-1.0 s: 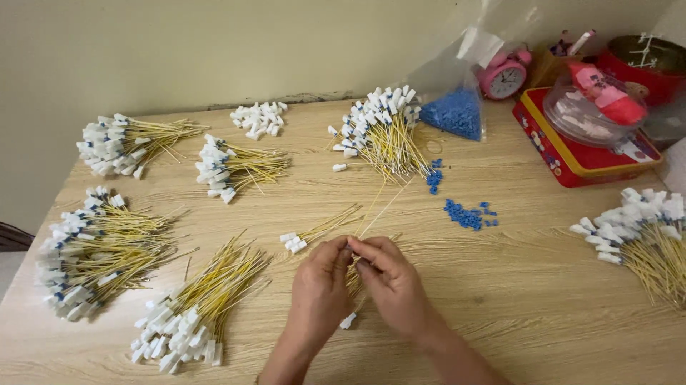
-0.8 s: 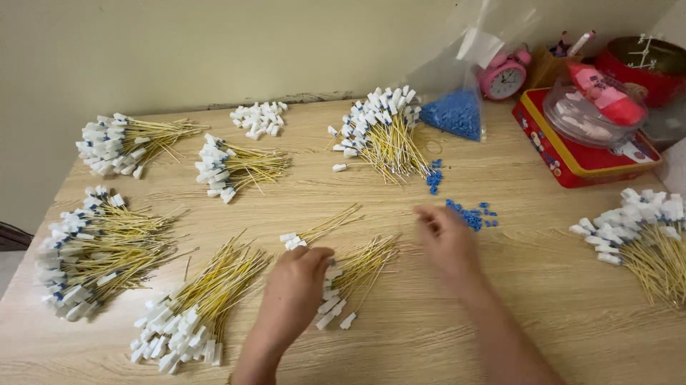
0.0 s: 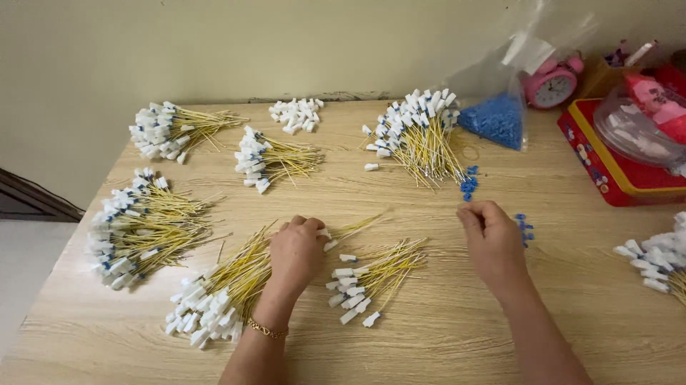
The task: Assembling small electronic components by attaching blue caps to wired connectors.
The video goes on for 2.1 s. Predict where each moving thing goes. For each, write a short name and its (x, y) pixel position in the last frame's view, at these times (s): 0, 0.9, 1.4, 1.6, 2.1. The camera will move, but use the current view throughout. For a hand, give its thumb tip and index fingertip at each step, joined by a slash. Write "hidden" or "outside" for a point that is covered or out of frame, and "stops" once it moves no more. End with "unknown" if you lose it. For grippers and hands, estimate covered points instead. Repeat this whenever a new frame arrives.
white connector with yellow wires: (346, 231) (389, 218) (402, 222) (400, 229) (385, 261)
left hand: (323, 236)/(321, 229) (365, 244)/(376, 238) (384, 255)/(394, 242) (385, 255)/(394, 242) (363, 273)/(365, 258)
right hand: (461, 213)/(464, 212) (386, 244)/(382, 237) (393, 248)/(387, 239) (392, 255)/(386, 240) (480, 228)/(481, 223)

